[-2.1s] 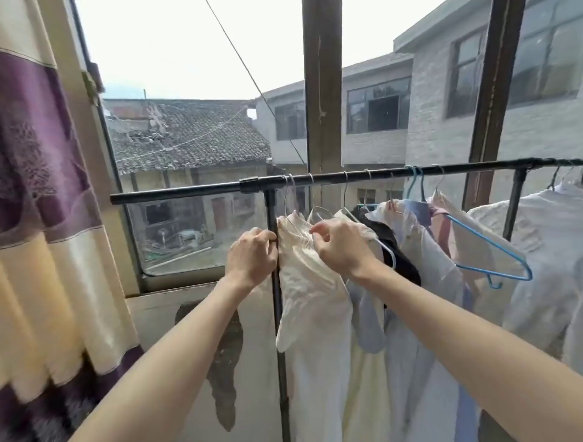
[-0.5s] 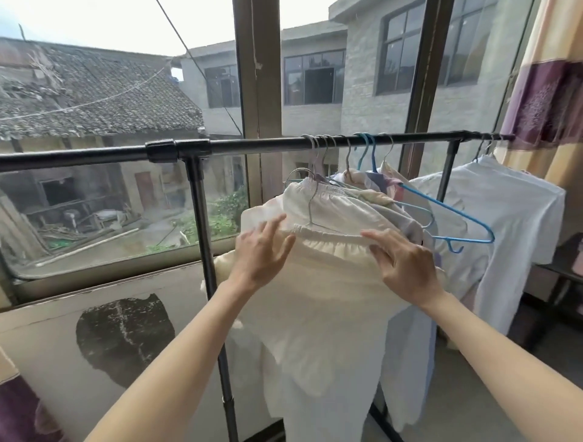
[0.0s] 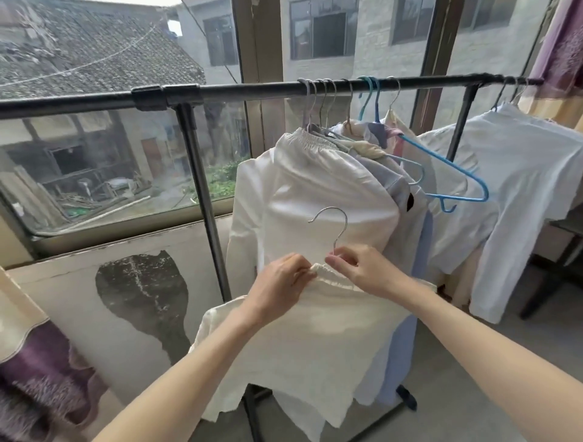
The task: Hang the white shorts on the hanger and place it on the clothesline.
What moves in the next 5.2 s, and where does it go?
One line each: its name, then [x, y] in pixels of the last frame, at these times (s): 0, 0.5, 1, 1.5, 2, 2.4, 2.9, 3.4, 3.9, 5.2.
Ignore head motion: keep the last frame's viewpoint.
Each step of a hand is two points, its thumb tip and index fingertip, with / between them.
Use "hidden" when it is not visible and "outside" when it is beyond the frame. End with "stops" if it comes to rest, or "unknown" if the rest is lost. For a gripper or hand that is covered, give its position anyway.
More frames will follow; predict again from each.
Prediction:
white shorts: [305, 346] [245, 376] [252, 381] [248, 370] [244, 346] [259, 358] [248, 382] [253, 394] [197, 394] [215, 392]
silver wire hanger: [332, 251] [285, 278] [278, 287] [279, 284] [302, 279] [319, 262] [281, 282] [272, 281] [197, 279] [254, 275]
left hand: [313, 269]/[306, 274] [255, 325]/[257, 341] [188, 284]/[193, 299] [210, 290]/[210, 294] [146, 298]/[157, 299] [152, 346]/[145, 325] [221, 297]/[218, 298] [212, 310]/[208, 295] [142, 291]/[150, 293] [107, 300]/[105, 290]
right hand: [325, 257]/[327, 266] [282, 270]/[286, 277] [274, 286]/[278, 289] [273, 274]/[277, 280] [298, 266]/[298, 278] [317, 250]/[313, 262] [276, 268]/[278, 280] [270, 265]/[274, 277] [313, 276]/[296, 266] [252, 256]/[246, 274]

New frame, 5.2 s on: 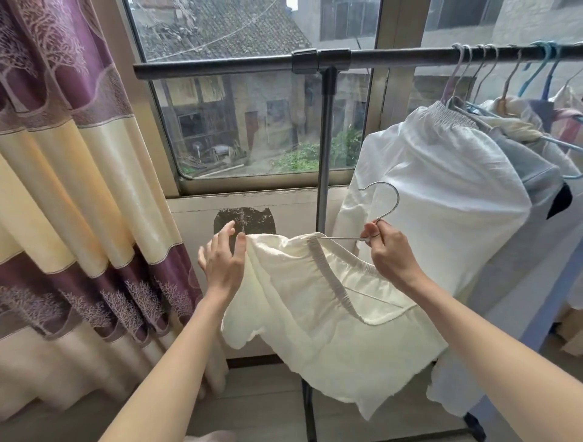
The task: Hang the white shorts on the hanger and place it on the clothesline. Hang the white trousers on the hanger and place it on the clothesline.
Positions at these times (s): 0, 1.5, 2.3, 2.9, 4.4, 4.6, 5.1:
white shorts: [332, 324] [413, 214] outside stops
silver wire hanger: [366, 241] [383, 113] [347, 113] [347, 113] hidden hidden hidden
white trousers: [442, 200] [442, 200] [442, 200] [463, 165] outside outside outside
purple hanger: [452, 80] [452, 80] [452, 80] [463, 48] outside outside outside
left hand: [244, 231]/[239, 225] [323, 114]/[332, 102] [316, 77]/[312, 41] [426, 135]/[429, 129] outside outside outside
right hand: [366, 222]/[358, 238] [395, 117]/[385, 123] [383, 89]/[378, 101] [475, 71]/[469, 81] outside outside outside

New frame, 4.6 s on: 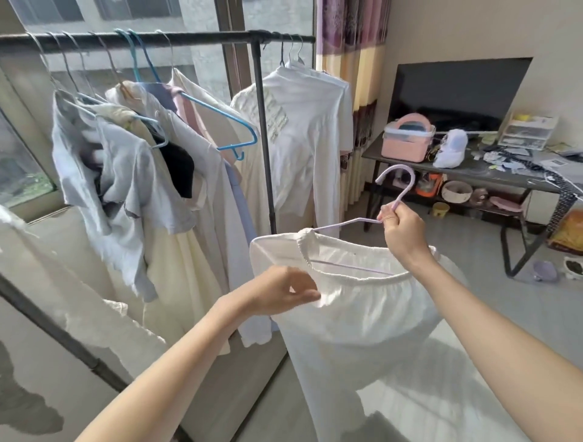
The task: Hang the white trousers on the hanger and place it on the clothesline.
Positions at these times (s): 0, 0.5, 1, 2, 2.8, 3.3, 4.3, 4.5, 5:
white trousers: [360, 314] [344, 311] [324, 317] [334, 310] [329, 307] [314, 292] [317, 302] [314, 316] [253, 339]
purple hanger: [378, 223] [370, 229] [344, 233] [370, 219] [349, 213] [322, 190] [318, 206] [306, 216] [176, 231]
left hand: [319, 293]/[317, 294] [301, 237]/[290, 255] [277, 217]/[272, 218] [242, 243]/[241, 247] [292, 251]/[278, 236] [262, 206]/[262, 214] [246, 235]/[244, 234] [211, 264]/[208, 264] [128, 227]/[115, 215]
right hand: [386, 205]/[377, 217] [374, 209]/[367, 223] [347, 217]/[345, 230] [376, 202]/[370, 216] [346, 192]/[343, 207] [393, 212]/[404, 205] [340, 200]/[342, 215] [327, 212]/[328, 226] [203, 220]/[208, 239]

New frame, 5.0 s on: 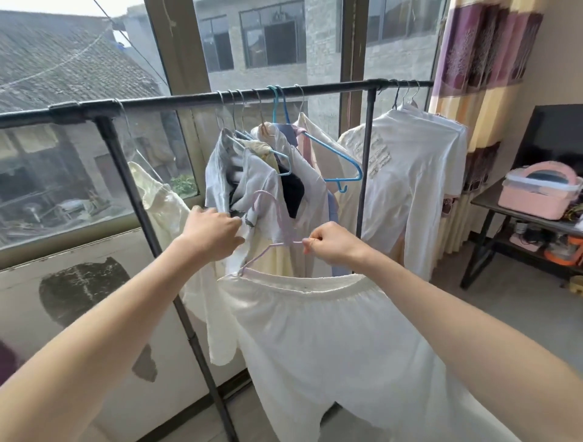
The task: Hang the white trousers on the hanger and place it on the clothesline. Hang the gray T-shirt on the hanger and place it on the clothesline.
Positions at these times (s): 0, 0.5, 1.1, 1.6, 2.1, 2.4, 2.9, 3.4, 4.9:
white trousers: [332, 351] [235, 249] [192, 252] [190, 254] [184, 256] [174, 265] [191, 269] stops
purple hanger: [282, 242] [179, 126] [151, 143] [149, 142] [149, 142] [149, 142] [149, 142] hidden hidden
gray T-shirt: [237, 187] [237, 187] [237, 187] [227, 185] [244, 184] [233, 159] [315, 250] [384, 346] [377, 321]
white wire hanger: [224, 128] [224, 128] [224, 128] [224, 129] [260, 119] [237, 90] [324, 180] [397, 294] [440, 280]
left hand: [247, 232]/[239, 221] [172, 190]/[174, 198] [159, 180]/[167, 179] [200, 179]/[185, 203] [197, 181]/[185, 198] [209, 174]/[205, 169] [280, 223]/[288, 218] [336, 270]/[349, 274] [353, 254]/[339, 255]
right hand: [303, 239]/[304, 255] [209, 137]/[194, 141] [168, 150]/[162, 164] [241, 144]/[239, 142] [271, 131]/[272, 130] [258, 108]/[254, 108] [343, 190]/[352, 209] [427, 304]/[417, 307] [447, 266]/[438, 278]

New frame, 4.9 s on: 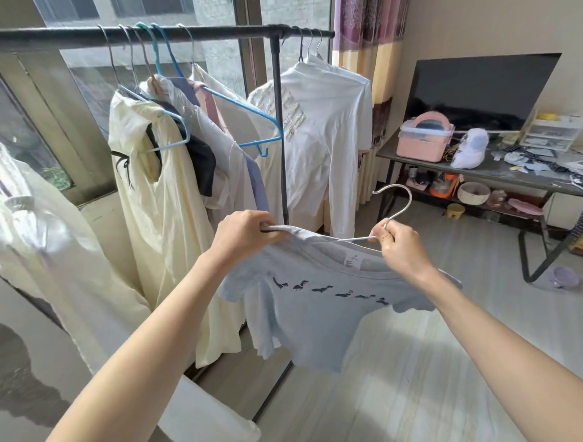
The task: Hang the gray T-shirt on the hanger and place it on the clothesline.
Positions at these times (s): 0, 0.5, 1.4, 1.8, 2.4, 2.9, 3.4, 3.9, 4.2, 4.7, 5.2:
gray T-shirt: [323, 296] [337, 308] [349, 311] [340, 308] [348, 316] [348, 314] [319, 311] [329, 297] [316, 308] [340, 311] [317, 306]
white wire hanger: [373, 237] [381, 235] [380, 243] [386, 240] [376, 243] [349, 242] [313, 219] [303, 215] [319, 228] [340, 229] [341, 219]
left hand: [287, 228]/[272, 232] [273, 237]/[271, 241] [273, 256]/[272, 239] [262, 247]/[271, 240] [293, 252]/[302, 245] [305, 253]/[304, 262] [266, 234]/[270, 245] [259, 238]/[264, 246] [266, 242]/[273, 248] [281, 247]/[275, 240] [210, 276]/[211, 289]
right hand: [378, 223]/[372, 237] [387, 224]/[378, 235] [384, 231]/[377, 243] [391, 229]/[384, 241] [380, 231]/[374, 243] [345, 233]/[344, 239] [429, 236]/[415, 228] [434, 219]/[419, 225] [433, 257]/[417, 249] [342, 225]/[345, 236] [339, 208]/[357, 236]

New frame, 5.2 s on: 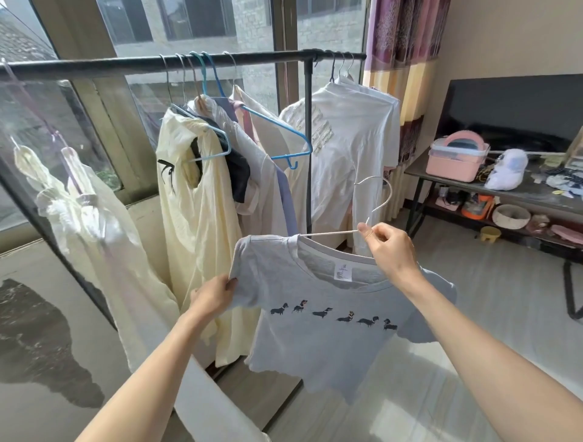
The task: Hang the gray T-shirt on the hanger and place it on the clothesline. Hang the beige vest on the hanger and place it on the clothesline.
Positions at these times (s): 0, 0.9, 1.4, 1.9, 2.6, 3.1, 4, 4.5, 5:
white trousers: [128, 283] [74, 279] [83, 262] [89, 277] [133, 272] [148, 295] stops
gray T-shirt: [332, 314] [178, 245] [153, 217] [137, 241] [157, 237] [167, 242] stops
white wire hanger: [360, 231] [111, 126] [76, 110] [60, 129] [56, 124] [56, 124] hidden hidden hidden
beige vest with black bows: [200, 228] [200, 228] [200, 228] [200, 228] [187, 205] [205, 214] [384, 320] [394, 312] [386, 307]
light blue hanger with metal hook: [202, 132] [202, 132] [202, 132] [202, 132] [204, 135] [233, 143] [437, 231] [442, 198] [454, 195]
left hand: [233, 278]/[233, 289] [92, 170]/[79, 152] [84, 173]/[69, 148] [64, 166]/[63, 157] [125, 161]/[119, 165] [186, 142]/[170, 112] [375, 246]/[372, 257] [363, 247]/[374, 243] [378, 256]/[368, 268]
right hand: [359, 221]/[374, 248] [141, 125]/[122, 128] [99, 119]/[85, 110] [85, 134]/[71, 135] [191, 114]/[194, 110] [247, 133]/[247, 145] [398, 215]/[401, 229] [423, 196]/[427, 217] [437, 190]/[442, 216]

